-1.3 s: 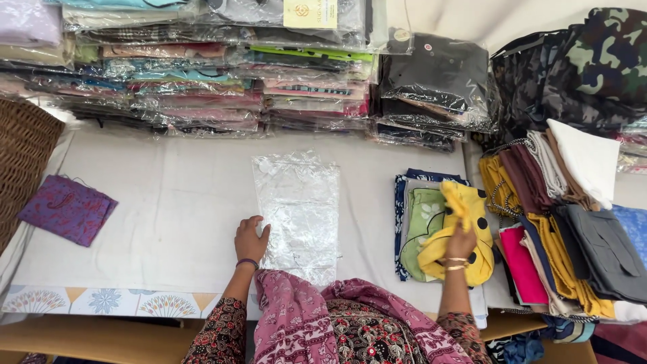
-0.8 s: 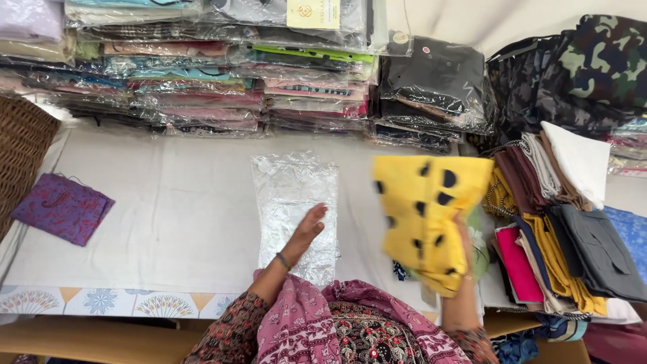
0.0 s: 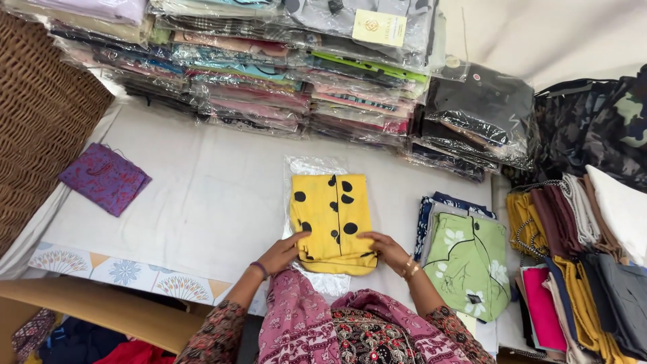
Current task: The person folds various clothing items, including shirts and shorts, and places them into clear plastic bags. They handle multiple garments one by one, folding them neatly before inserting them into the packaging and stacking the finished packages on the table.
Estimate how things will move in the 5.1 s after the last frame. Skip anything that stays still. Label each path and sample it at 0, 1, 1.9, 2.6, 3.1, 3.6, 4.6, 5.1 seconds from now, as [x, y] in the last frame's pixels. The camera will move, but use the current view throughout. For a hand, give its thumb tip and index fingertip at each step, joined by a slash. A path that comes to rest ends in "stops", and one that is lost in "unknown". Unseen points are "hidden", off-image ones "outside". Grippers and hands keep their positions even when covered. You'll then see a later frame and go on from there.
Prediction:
yellow polka-dot garment: [332, 222] [324, 201] [321, 219] [331, 222] [336, 227] [380, 216] [365, 229] [375, 234]
clear plastic bag: [315, 169] [315, 169] [315, 169] [315, 169] [315, 169] [249, 197] [248, 197] [257, 195]
left hand: [297, 249]/[306, 227] [295, 213]/[291, 205] [311, 220]/[312, 213] [305, 215]/[317, 218] [335, 264]/[338, 252] [269, 234]/[263, 222] [232, 199]/[219, 190] [186, 178]/[182, 170]
right hand: [369, 248]/[360, 233] [353, 203]/[364, 185] [354, 212]/[348, 210] [341, 216]/[347, 205] [330, 230]/[335, 220] [383, 210]/[381, 201] [367, 226]/[366, 217] [376, 231]/[376, 223]

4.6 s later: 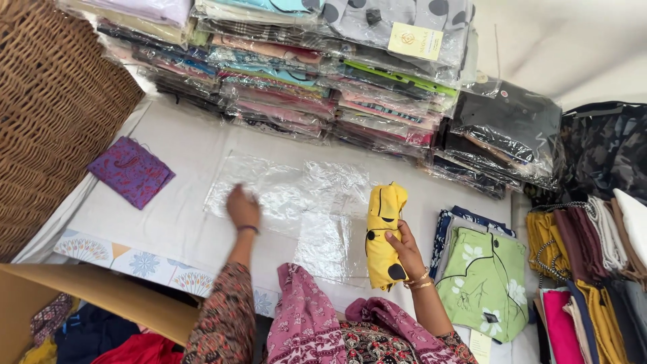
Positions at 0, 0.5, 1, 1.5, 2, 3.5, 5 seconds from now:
yellow polka-dot garment: [385, 236] [394, 242] [402, 236] [406, 237] [408, 236] [361, 234] [345, 220]
clear plastic bag: [271, 194] [281, 192] [293, 197] [254, 224] [253, 190] [338, 183] [340, 208]
left hand: [255, 196]/[243, 185] [214, 171]/[212, 164] [317, 206]/[325, 185] [220, 230]/[184, 226] [261, 212]/[263, 205] [364, 234]/[369, 221] [319, 232]/[314, 211]
right hand: [387, 233]/[387, 224] [396, 239]/[396, 230] [404, 234]/[405, 226] [408, 233]/[408, 225] [406, 237]/[407, 227] [364, 239]/[364, 226] [375, 223]/[374, 225]

